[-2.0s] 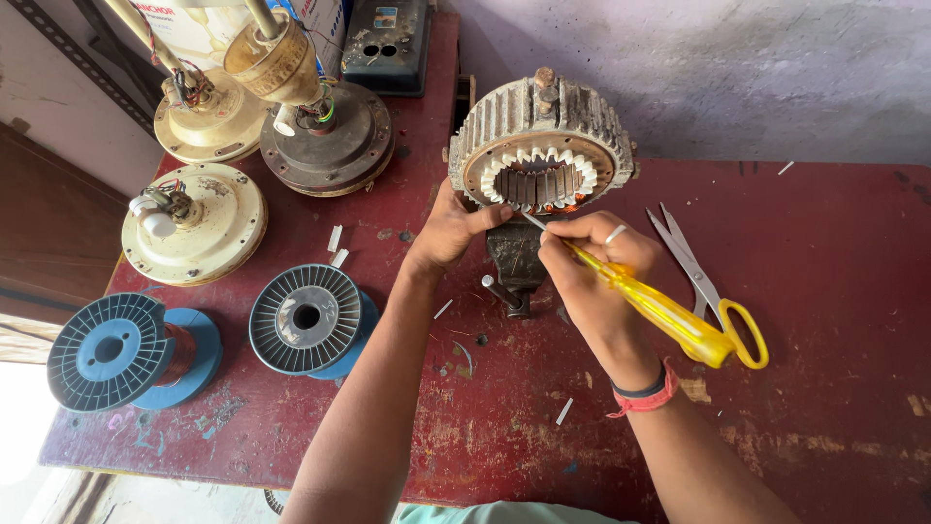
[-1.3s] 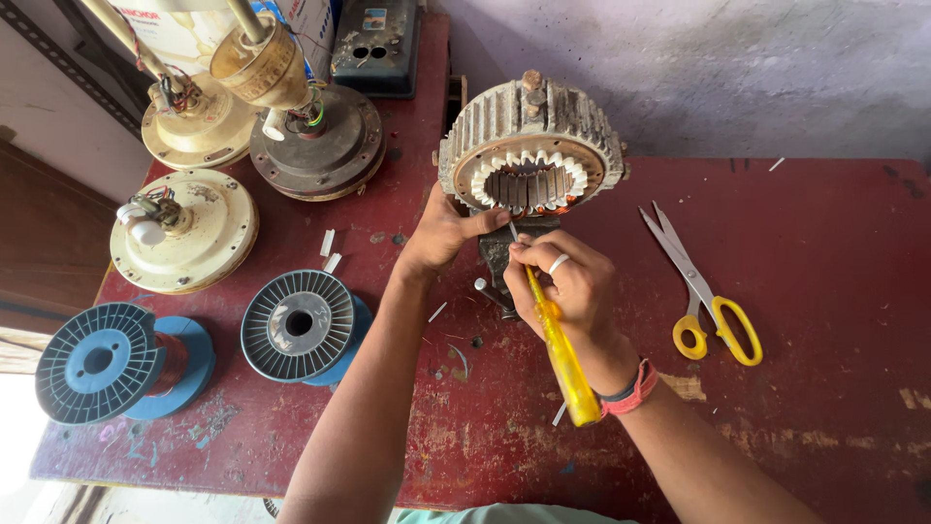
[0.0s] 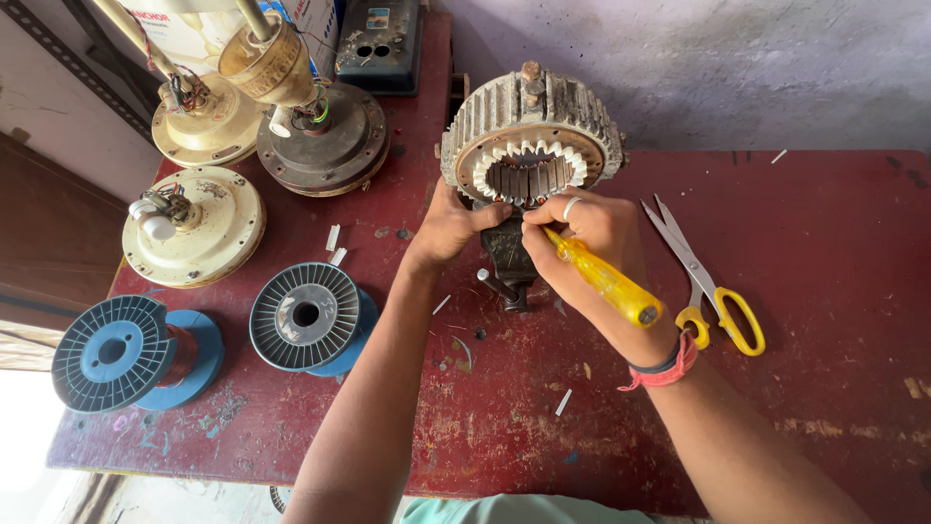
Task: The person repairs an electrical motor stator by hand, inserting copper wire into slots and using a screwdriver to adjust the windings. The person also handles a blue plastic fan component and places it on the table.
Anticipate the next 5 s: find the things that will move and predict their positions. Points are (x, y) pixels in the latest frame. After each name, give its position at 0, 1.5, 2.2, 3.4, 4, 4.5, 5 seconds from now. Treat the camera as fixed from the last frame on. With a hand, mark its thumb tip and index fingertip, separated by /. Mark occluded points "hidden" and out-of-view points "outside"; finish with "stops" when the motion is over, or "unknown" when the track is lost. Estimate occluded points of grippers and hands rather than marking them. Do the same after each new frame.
yellow screwdriver: (586, 263) (581, 306) (547, 254) (504, 352) (645, 323) (645, 332) (645, 332)
left hand: (509, 211)/(502, 162) (510, 215)/(501, 167) (511, 214)/(504, 167) (512, 215)/(506, 163) (501, 232)/(466, 201) (482, 367)/(484, 351) (486, 425)/(497, 399)
right hand: (535, 227)/(535, 223) (535, 248)/(542, 245) (539, 239)/(543, 237) (541, 267)/(549, 266) (619, 323)/(631, 336) (587, 300)/(601, 317) (499, 317)/(502, 322)

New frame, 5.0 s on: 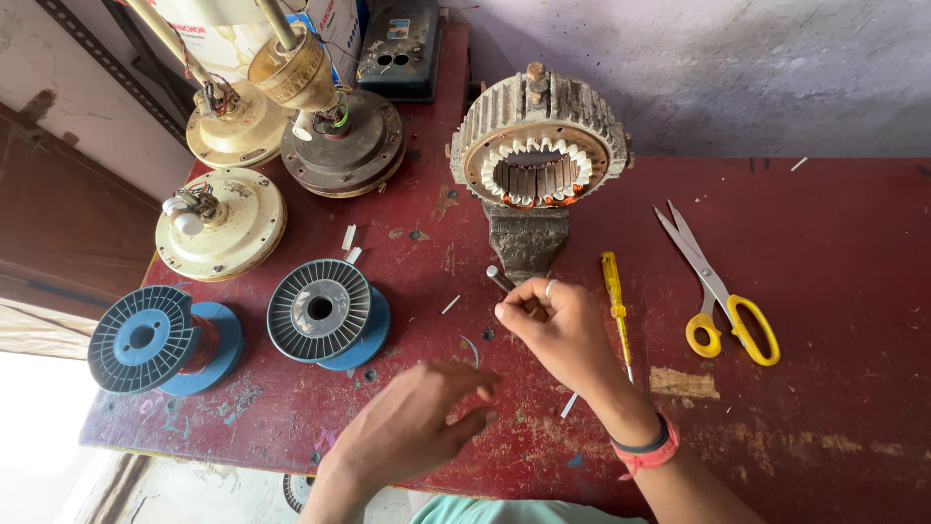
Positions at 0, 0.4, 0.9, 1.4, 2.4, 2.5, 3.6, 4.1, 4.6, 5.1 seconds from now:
thin copper wire strand: (496, 313) (498, 354) (535, 267) (531, 215) (525, 195) (527, 195) (520, 198) (506, 198) stops
left hand: (483, 409)/(494, 386) (508, 265)/(527, 229) (527, 249)/(529, 234) (521, 225)/(515, 215) (481, 80)/(532, 122) (482, 85)/(532, 122) (455, 101)/(515, 147) (461, 106)/(512, 127) (457, 106)/(511, 139) (469, 113)/(514, 132)
right hand: (499, 309)/(503, 314) (499, 369)/(502, 370) (538, 273)/(539, 270) (547, 218)/(548, 202) (549, 204)/(534, 160) (549, 206)/(535, 163) (528, 214)/(527, 193) (503, 209)/(512, 197) stops

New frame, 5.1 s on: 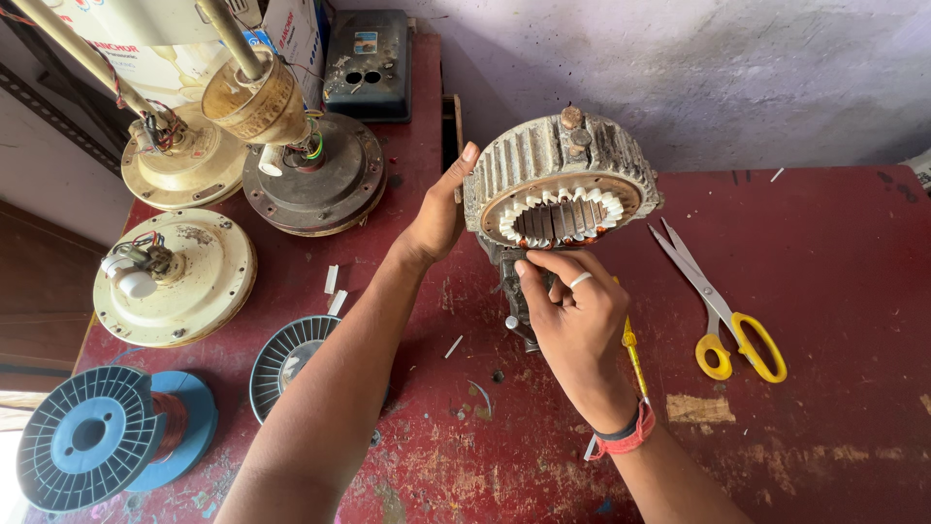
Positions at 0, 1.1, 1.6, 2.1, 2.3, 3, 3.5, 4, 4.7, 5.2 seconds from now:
thin copper wire strand: (525, 253) (554, 251) (563, 254) (562, 269) (558, 275) (546, 305) (552, 304) (553, 328) (561, 306) (560, 292)
left hand: (467, 147)/(511, 161) (463, 146)/(515, 161) (466, 148)/(518, 161) (468, 147)/(516, 160) (470, 149)/(514, 160) (471, 169)/(507, 176) (470, 153)/(502, 160) (534, 280)/(503, 173) (547, 259)/(535, 198) (535, 250)/(523, 198)
right hand: (523, 262)/(532, 251) (544, 277)/(552, 256) (550, 286)/(559, 263) (549, 309)/(555, 287) (543, 314)/(549, 293) (527, 413)/(523, 399) (521, 475)/(509, 445) outside (620, 313)/(675, 252) (560, 251)/(572, 188)

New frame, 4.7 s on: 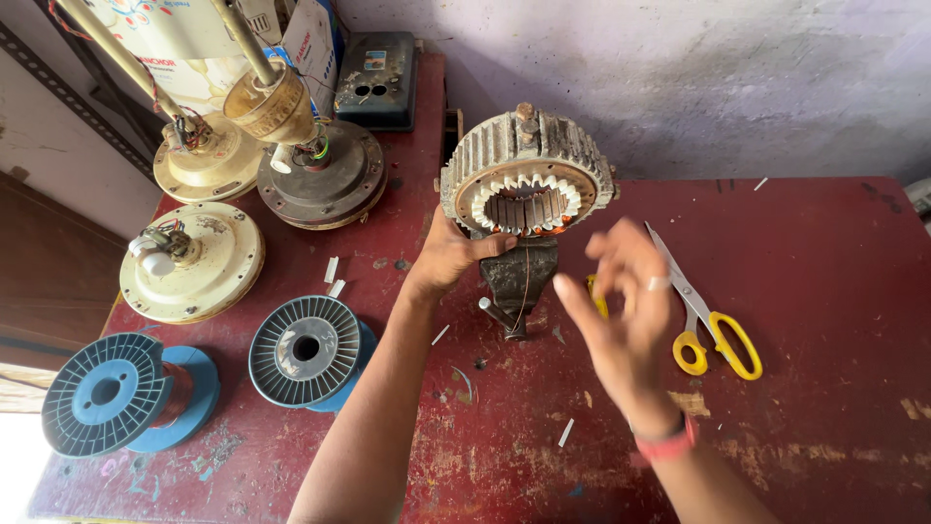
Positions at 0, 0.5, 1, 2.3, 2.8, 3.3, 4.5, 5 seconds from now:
thin copper wire strand: (525, 288) (523, 274) (527, 278) (536, 252) (521, 294) (520, 298) (500, 342) (516, 388)
left hand: (512, 244)/(505, 190) (503, 237)/(496, 191) (495, 243)/(489, 198) (503, 239)/(497, 187) (500, 244)/(500, 189) (500, 242)/(498, 184) (449, 263)/(429, 235) (520, 286)/(521, 269)
right hand: (563, 286)/(613, 233) (520, 235)/(536, 181) (519, 237)/(523, 189) (533, 269)/(546, 255) (523, 357)/(518, 360) (531, 343)/(531, 334) (502, 483)/(501, 477) (518, 476)/(522, 476)

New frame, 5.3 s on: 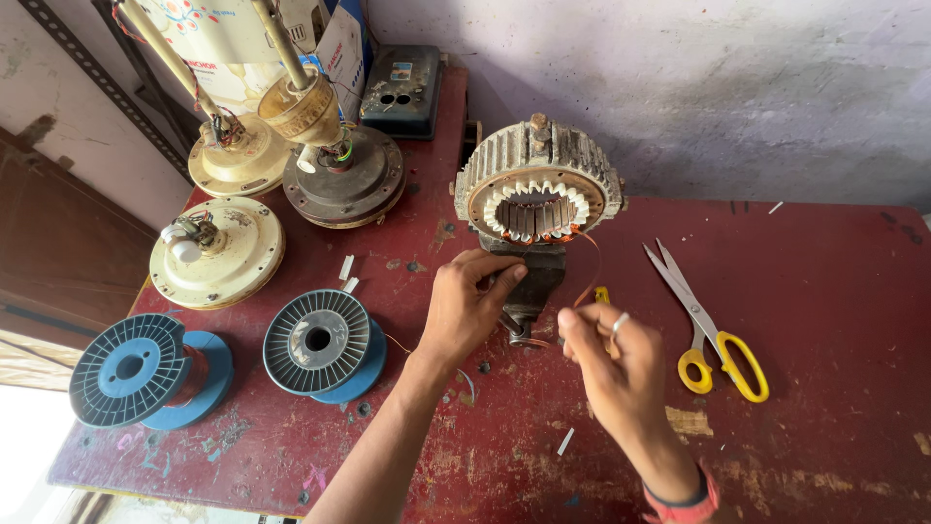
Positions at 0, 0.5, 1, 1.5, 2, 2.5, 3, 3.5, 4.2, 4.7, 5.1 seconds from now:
thin copper wire strand: (594, 277) (550, 256) (543, 248) (534, 246) (530, 262) (528, 271) (524, 278) (528, 276) (528, 292) (526, 306) (531, 311)
left hand: (521, 272)/(518, 261) (514, 244)/(510, 243) (426, 142)/(482, 164) (454, 128)/(514, 176) (450, 143)/(509, 168) (454, 149)/(510, 165) (461, 142)/(517, 157) (468, 140)/(523, 162) (500, 250)/(488, 186) (519, 253)/(516, 199) (518, 250)/(517, 197)
right hand: (569, 319)/(562, 338) (537, 275)/(540, 295) (531, 261)/(534, 281) (526, 253)/(531, 275) (523, 275)/(527, 294) (521, 291)/(525, 312) (516, 299)/(518, 323) (522, 296)/(522, 316) (516, 333)/(517, 351) (509, 373)/(512, 387) (521, 375)/(519, 394)

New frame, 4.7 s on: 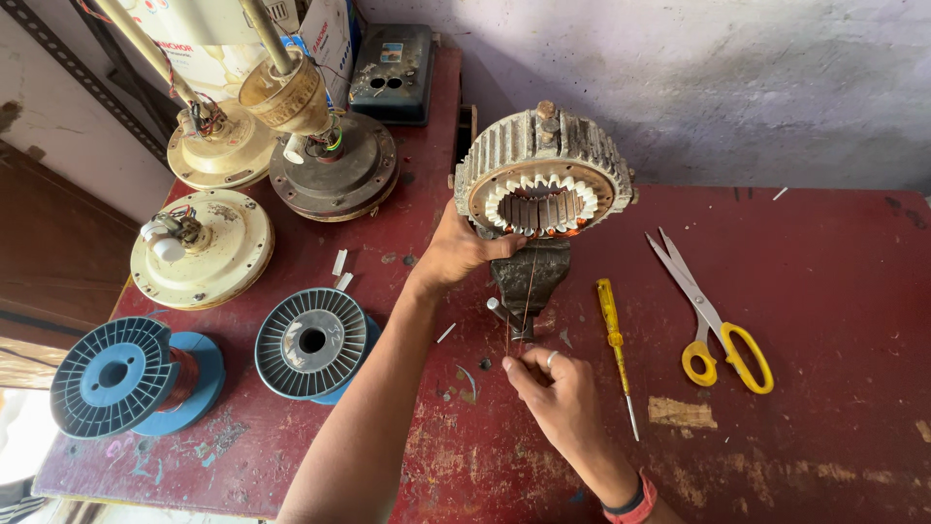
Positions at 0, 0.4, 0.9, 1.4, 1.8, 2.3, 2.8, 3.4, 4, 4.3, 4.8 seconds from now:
blue wire spool with grey hub: (314, 345) (314, 345) (314, 345) (314, 345) (314, 345) (314, 345) (341, 339) (311, 373) (166, 350) (156, 309) (406, 267)
thin copper wire strand: (528, 298) (534, 303) (529, 302) (512, 296) (524, 314) (528, 339) (540, 329) (562, 311) (558, 288) (546, 275) (548, 260)
left hand: (523, 245)/(518, 189) (521, 242)/(520, 186) (519, 239)/(519, 187) (520, 239)/(520, 187) (518, 239)/(517, 185) (523, 241)/(520, 184) (398, 344)/(359, 308) (266, 359)/(275, 304) (98, 341)/(119, 306) (111, 324)/(93, 308) (355, 273)/(332, 240)
right hand: (512, 367)/(515, 381) (525, 369)/(523, 388) (537, 362)/(530, 357) (507, 338)/(500, 329) (512, 367)/(486, 374) (521, 405)/(505, 398) (543, 408)/(526, 402) (583, 366)/(563, 379) (638, 366)/(616, 376) (615, 360)/(626, 335) (467, 364)/(456, 301)

